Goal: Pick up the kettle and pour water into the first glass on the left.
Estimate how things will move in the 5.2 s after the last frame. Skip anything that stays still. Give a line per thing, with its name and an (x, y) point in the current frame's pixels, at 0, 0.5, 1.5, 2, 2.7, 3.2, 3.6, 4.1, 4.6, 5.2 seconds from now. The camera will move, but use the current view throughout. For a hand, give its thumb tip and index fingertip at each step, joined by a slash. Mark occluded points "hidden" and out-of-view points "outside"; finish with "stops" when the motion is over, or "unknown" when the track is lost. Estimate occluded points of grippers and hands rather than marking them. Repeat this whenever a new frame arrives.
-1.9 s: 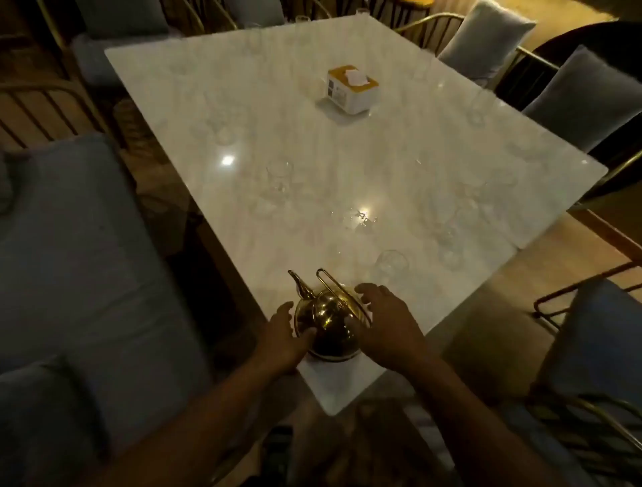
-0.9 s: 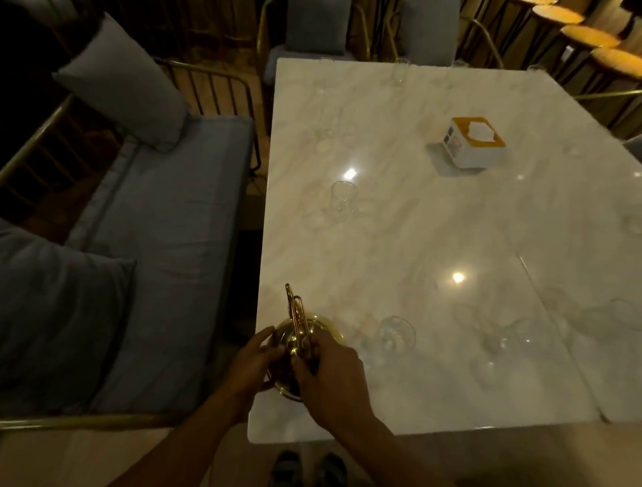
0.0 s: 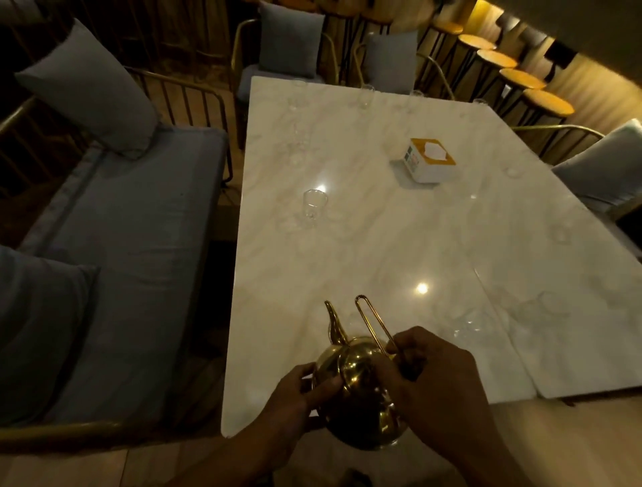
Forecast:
gold metal kettle: (359, 390) (454, 386) (477, 394) (478, 392) (480, 390) (479, 390) (476, 388) (552, 391) (631, 381) outside
left hand: (341, 385)/(330, 367) (428, 383)/(393, 359) (442, 385)/(409, 363) (438, 382)/(411, 363) (437, 380)/(413, 362) (438, 380)/(412, 359) (449, 387)/(416, 356) (508, 388)/(472, 354) (581, 381)/(537, 354) (591, 372)/(558, 354)
right hand: (370, 359)/(379, 348) (457, 352)/(457, 340) (450, 335)/(439, 310) (453, 332)/(442, 308) (454, 331)/(443, 307) (457, 334)/(447, 312) (481, 365)/(489, 355) (560, 367)/(569, 357) (628, 352)/(624, 339) (623, 327)/(594, 304)

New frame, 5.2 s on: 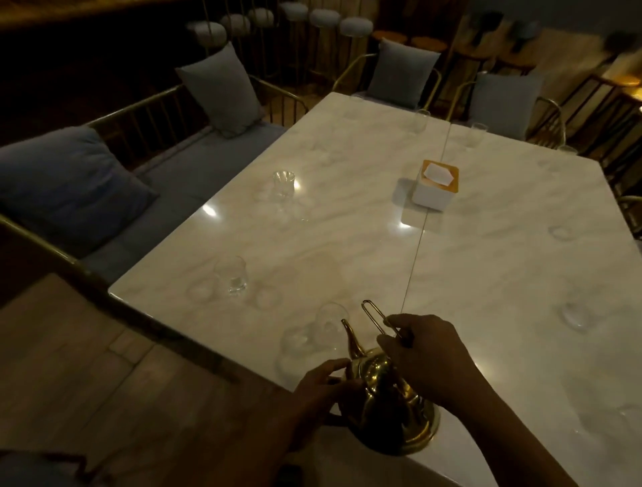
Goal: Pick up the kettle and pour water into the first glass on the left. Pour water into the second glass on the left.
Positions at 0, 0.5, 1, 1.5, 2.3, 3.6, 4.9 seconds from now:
gold metal kettle: (386, 402) (391, 404) (393, 398) (395, 393) (387, 394) (608, 447) (583, 421)
left hand: (363, 386)/(357, 363) (364, 390)/(359, 366) (367, 385)/(360, 362) (368, 379)/(362, 359) (368, 384)/(360, 357) (558, 418)/(523, 394) (548, 404)/(510, 384)
right hand: (378, 330)/(382, 307) (377, 323)/(382, 306) (379, 321)/(384, 303) (378, 316)/(384, 300) (387, 337)/(390, 321) (614, 387)/(589, 354) (559, 353)/(539, 326)

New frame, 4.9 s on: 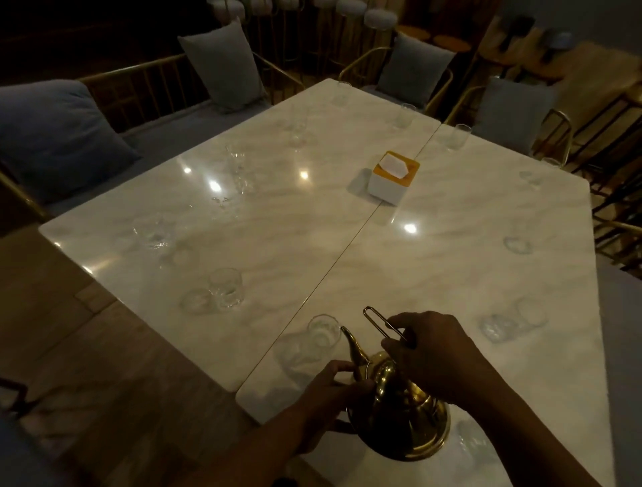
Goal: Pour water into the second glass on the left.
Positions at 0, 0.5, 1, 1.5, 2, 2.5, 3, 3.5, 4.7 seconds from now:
gold metal kettle: (395, 408) (399, 414) (404, 411) (400, 411) (400, 411) (519, 444) outside outside outside
left hand: (373, 387)/(362, 368) (375, 392)/(362, 373) (376, 389)/(362, 371) (378, 392)/(362, 369) (389, 398)/(366, 365) (489, 427)/(445, 375) outside/(598, 472) outside outside/(614, 465)
right hand: (380, 334)/(381, 309) (382, 339)/(383, 313) (381, 336)/(379, 311) (390, 350)/(389, 329) (411, 376)/(417, 362) (540, 392)/(544, 372) outside outside outside

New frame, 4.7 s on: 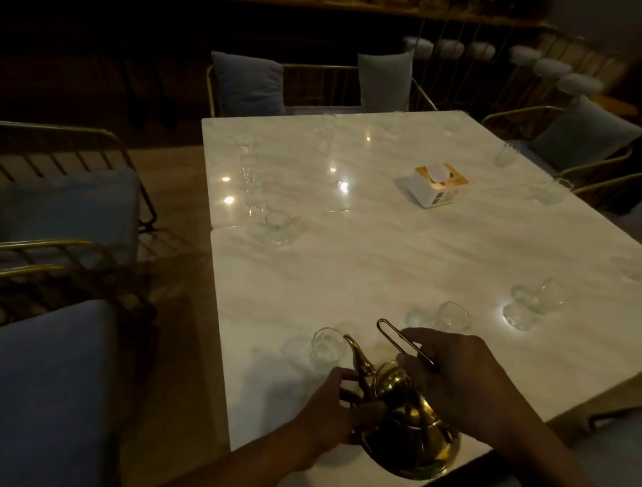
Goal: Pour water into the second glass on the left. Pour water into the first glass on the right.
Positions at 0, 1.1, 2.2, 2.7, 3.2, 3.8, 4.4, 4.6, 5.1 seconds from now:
gold metal kettle: (405, 419) (403, 437) (408, 444) (404, 447) (401, 442) (372, 415) (394, 336) (405, 328) (446, 304)
left hand: (388, 405)/(368, 377) (384, 418)/(368, 392) (384, 422)/(368, 398) (381, 418)/(366, 395) (379, 420)/(363, 397) (368, 354)/(370, 346) (408, 286)/(421, 259) (424, 269)/(425, 251) (439, 269)/(449, 261)
right hand: (397, 352)/(390, 328) (385, 345)/(387, 319) (389, 346)/(393, 321) (392, 357)/(392, 329) (384, 353)/(383, 329) (393, 346)/(398, 362) (409, 258)/(411, 275) (427, 253)/(420, 267) (437, 311)/(432, 298)

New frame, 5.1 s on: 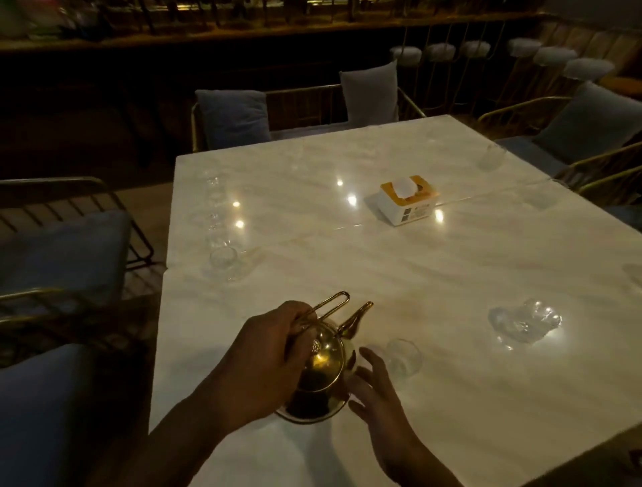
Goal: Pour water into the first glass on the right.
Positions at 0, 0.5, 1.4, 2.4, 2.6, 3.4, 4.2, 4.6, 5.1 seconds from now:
gold metal kettle: (317, 372) (329, 400) (339, 413) (337, 419) (336, 420) (344, 412) (514, 307) (561, 325) (568, 352)
left hand: (313, 326)/(324, 316) (341, 330)/(346, 306) (386, 325)/(386, 312) (389, 332)/(385, 321) (388, 333)/(384, 323) (379, 339)/(383, 313) (546, 251)/(524, 236) (593, 268)/(565, 257) (602, 287)/(587, 272)
right hand: (339, 369)/(354, 345) (345, 385)/(360, 360) (366, 390)/(359, 383) (366, 391)/(353, 390) (366, 393)/(353, 390) (365, 396)/(372, 370) (509, 304)/(524, 278) (549, 323)/(554, 300) (563, 342)/(548, 328)

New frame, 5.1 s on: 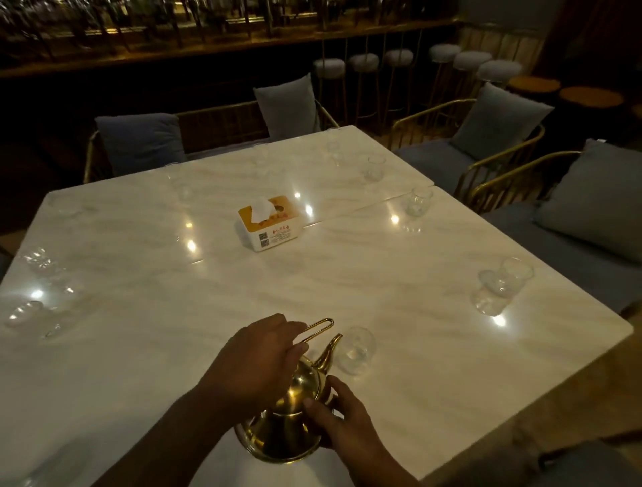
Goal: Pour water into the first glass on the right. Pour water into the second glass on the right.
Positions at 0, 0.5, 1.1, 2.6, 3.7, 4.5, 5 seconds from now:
gold metal kettle: (285, 414) (290, 412) (291, 412) (292, 427) (461, 287) (530, 281) (526, 286)
left hand: (312, 335)/(317, 313) (331, 322)/(331, 319) (337, 319)/(333, 314) (330, 337)/(321, 321) (489, 224)/(474, 207) (548, 229)/(532, 222) (554, 224)/(535, 224)
right hand: (296, 397)/(314, 373) (310, 390)/(311, 384) (315, 387)/(311, 389) (316, 404)/(320, 389) (466, 284)/(471, 264) (540, 271)/(519, 272) (541, 277)/(516, 280)

